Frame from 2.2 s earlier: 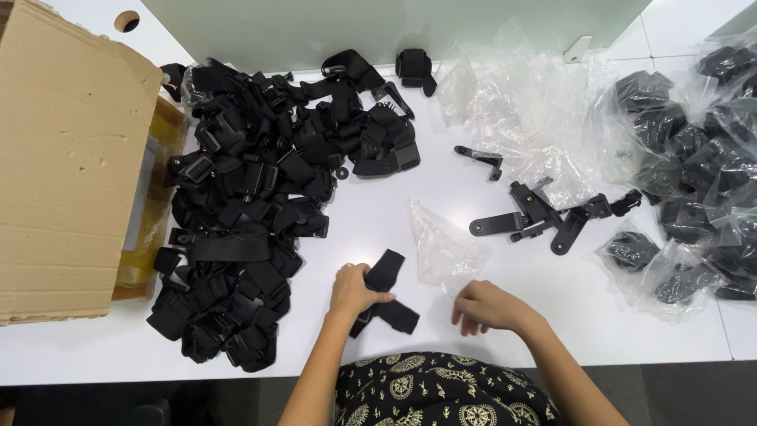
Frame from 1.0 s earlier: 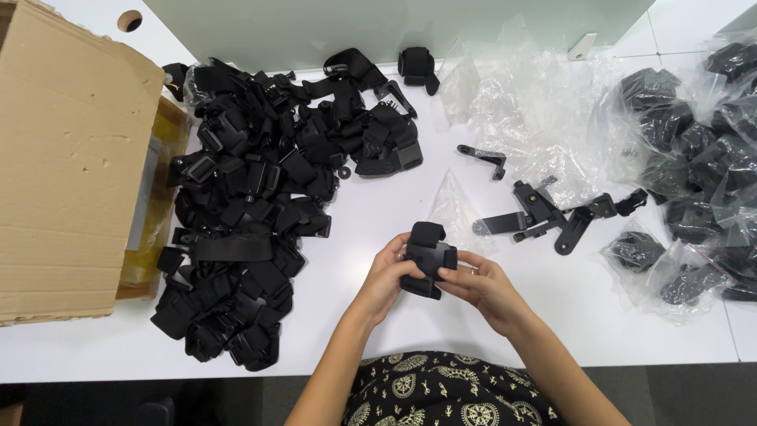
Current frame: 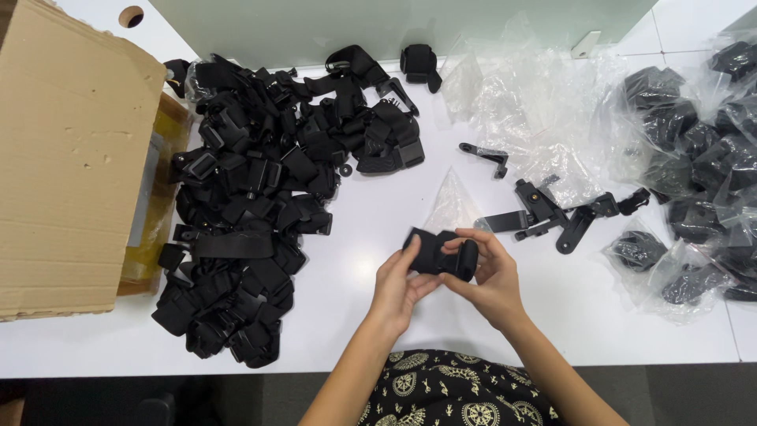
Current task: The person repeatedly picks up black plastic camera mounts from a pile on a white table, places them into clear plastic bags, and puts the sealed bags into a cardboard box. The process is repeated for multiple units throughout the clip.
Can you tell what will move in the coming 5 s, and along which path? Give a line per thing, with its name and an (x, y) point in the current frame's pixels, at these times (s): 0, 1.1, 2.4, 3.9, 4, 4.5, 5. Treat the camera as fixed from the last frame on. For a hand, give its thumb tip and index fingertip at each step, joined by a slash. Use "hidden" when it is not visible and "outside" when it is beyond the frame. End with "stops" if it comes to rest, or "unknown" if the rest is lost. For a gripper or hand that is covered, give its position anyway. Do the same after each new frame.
black camera mount with strap: (441, 256) (428, 270) (433, 262) (508, 263) (507, 251) (455, 265) (419, 281)
clear plastic zip bag: (453, 207) (453, 207) (453, 207) (455, 204) (456, 202) (420, 232) (384, 247)
left hand: (415, 242)/(424, 250) (411, 249)/(421, 240) (426, 264)/(438, 239) (455, 246)/(464, 220) (447, 245)/(459, 219) (428, 268)/(448, 220) (400, 292)/(422, 239)
right hand: (444, 279)/(456, 233) (434, 302)/(434, 267) (443, 266)/(448, 244) (532, 261)/(515, 259) (533, 259)/(513, 251) (450, 277)/(452, 260) (409, 281)/(422, 277)

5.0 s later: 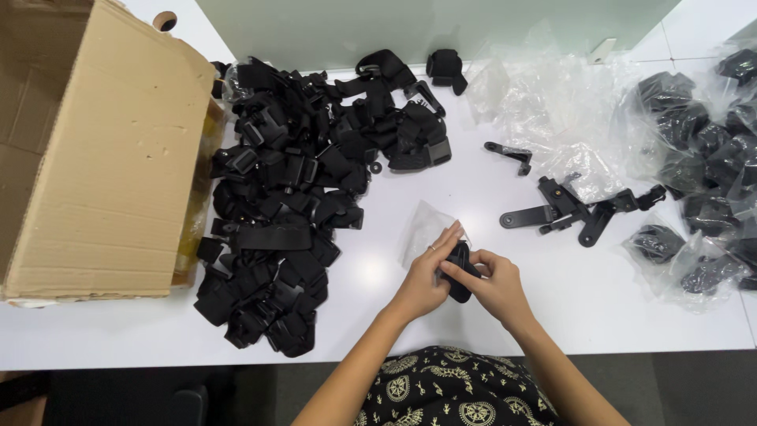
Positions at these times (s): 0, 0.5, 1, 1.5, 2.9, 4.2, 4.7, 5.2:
black camera mount with strap: (458, 270) (420, 254) (411, 252) (401, 251) (401, 255) (406, 257) stops
clear plastic zip bag: (431, 234) (428, 253) (416, 251) (405, 252) (406, 254) (408, 256) stops
left hand: (439, 280)/(462, 228) (401, 268)/(421, 234) (389, 261)/(405, 264) (381, 259)/(384, 244) (377, 253)/(369, 247) (394, 252)/(389, 249) (405, 256)/(401, 251) (413, 255)/(409, 256)
right hand: (449, 269)/(458, 267) (440, 248)/(451, 263) (437, 252)/(434, 243) (444, 261)/(443, 254) (447, 251)/(448, 246) (430, 246)/(436, 244) (428, 258)/(433, 255) (421, 264)/(423, 257)

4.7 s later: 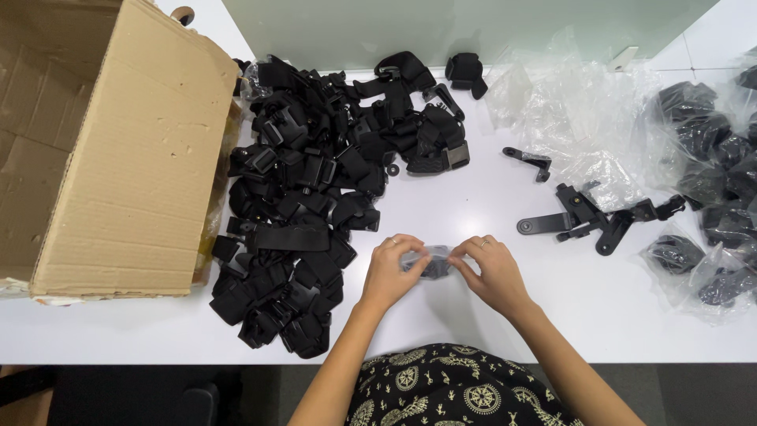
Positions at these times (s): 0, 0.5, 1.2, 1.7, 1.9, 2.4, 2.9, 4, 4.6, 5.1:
black camera mount with strap: (433, 264) (434, 262) (459, 254) (463, 255) (431, 249) (172, 220) outside (164, 238) hidden hidden
clear plastic zip bag: (433, 262) (434, 260) (459, 253) (463, 254) (429, 248) (167, 188) outside (160, 234) hidden hidden
left hand: (427, 259)/(423, 254) (435, 259)/(431, 259) (455, 250)/(438, 259) (459, 252)/(433, 259) (413, 236)/(387, 242) (228, 235)/(129, 167) outside (177, 254)/(184, 219) (31, 145)/outside (426, 258)/(411, 206)
right hand: (451, 262)/(456, 259) (444, 268)/(447, 260) (469, 251)/(480, 246) (476, 248)/(504, 241) (437, 244)/(467, 235) (184, 177)/(200, 181) (22, 184)/outside (92, 200)/(70, 172) (264, 243)/(252, 186) (485, 298)/(503, 251)

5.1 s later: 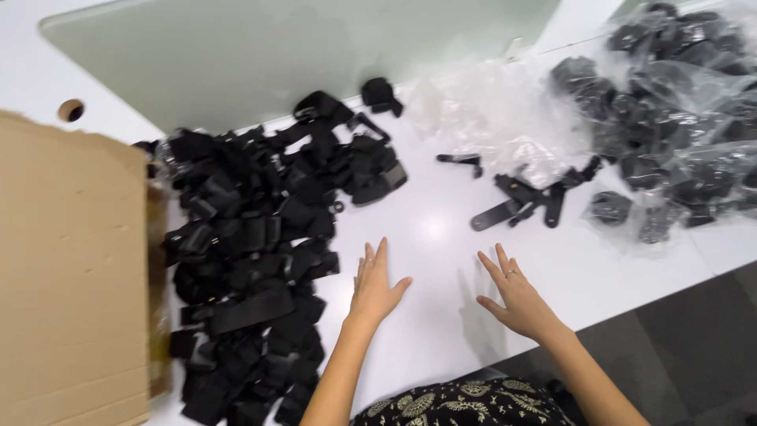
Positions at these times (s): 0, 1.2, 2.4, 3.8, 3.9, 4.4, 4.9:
clear plastic zip bag: hidden (515, 178) (427, 259) (419, 255) (418, 252) (403, 272) (375, 257)
left hand: (410, 280)/(380, 236) (422, 253)/(389, 236) (397, 272)/(386, 260) (400, 286)/(397, 281) (399, 285)/(403, 280) (383, 288)/(380, 268) (376, 289)/(379, 267)
right hand: (475, 298)/(476, 250) (535, 201)/(528, 175) (458, 258)/(458, 248) (451, 260)/(453, 254) (453, 263)/(443, 261) (415, 276)/(413, 262) (412, 266)/(411, 253)

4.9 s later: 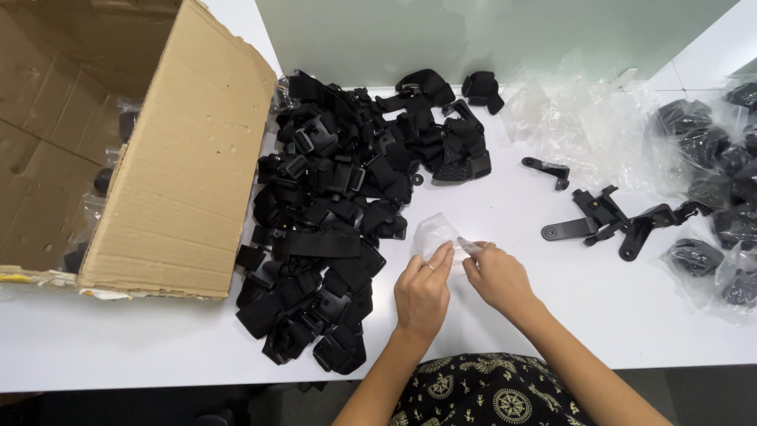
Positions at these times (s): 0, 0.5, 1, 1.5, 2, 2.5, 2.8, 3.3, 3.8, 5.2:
clear plastic zip bag: (439, 243) (443, 237) (463, 241) stops
black camera mount with strap: (383, 220) (383, 220) (383, 220) (377, 218) (383, 225) (445, 231) (445, 242) (430, 276) (440, 267) (442, 275)
left hand: (438, 269)/(448, 248) (466, 277)/(470, 258) (351, 267)/(341, 247) (347, 265)/(337, 246) (351, 260)/(343, 242) (398, 252)/(397, 243) (429, 260)/(419, 230) (397, 247)/(429, 243) (392, 254)/(427, 242) (413, 255)/(426, 236)
right hand: (471, 263)/(471, 251) (469, 268)/(458, 242) (485, 239)/(480, 232) (387, 250)/(369, 209) (399, 228)/(395, 211) (461, 216)/(442, 218) (457, 248)/(454, 227) (455, 320)/(448, 247) (464, 269)/(453, 247) (463, 268)/(454, 260)

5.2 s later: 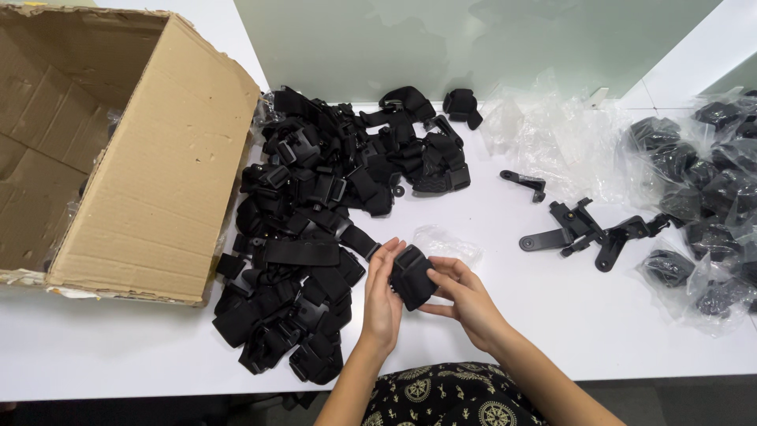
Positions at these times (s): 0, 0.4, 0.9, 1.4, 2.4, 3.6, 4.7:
clear plastic zip bag: (448, 246) (448, 246) (448, 246) (432, 260) (431, 270) (448, 279) (431, 289)
black camera mount with strap: (413, 277) (440, 279) (505, 287) (466, 275) (480, 248) (471, 247) (441, 291)
left hand: (382, 257)/(398, 239) (387, 269)/(417, 233) (432, 296)/(407, 241) (429, 305)/(428, 241) (441, 288)/(425, 250) (420, 291)/(435, 267) (410, 293)/(431, 264)
right hand: (433, 270)/(427, 263) (424, 299)/(433, 288) (518, 279)/(506, 281) (477, 273)/(467, 282) (514, 250)/(472, 247) (491, 257)/(485, 234) (446, 316)/(434, 272)

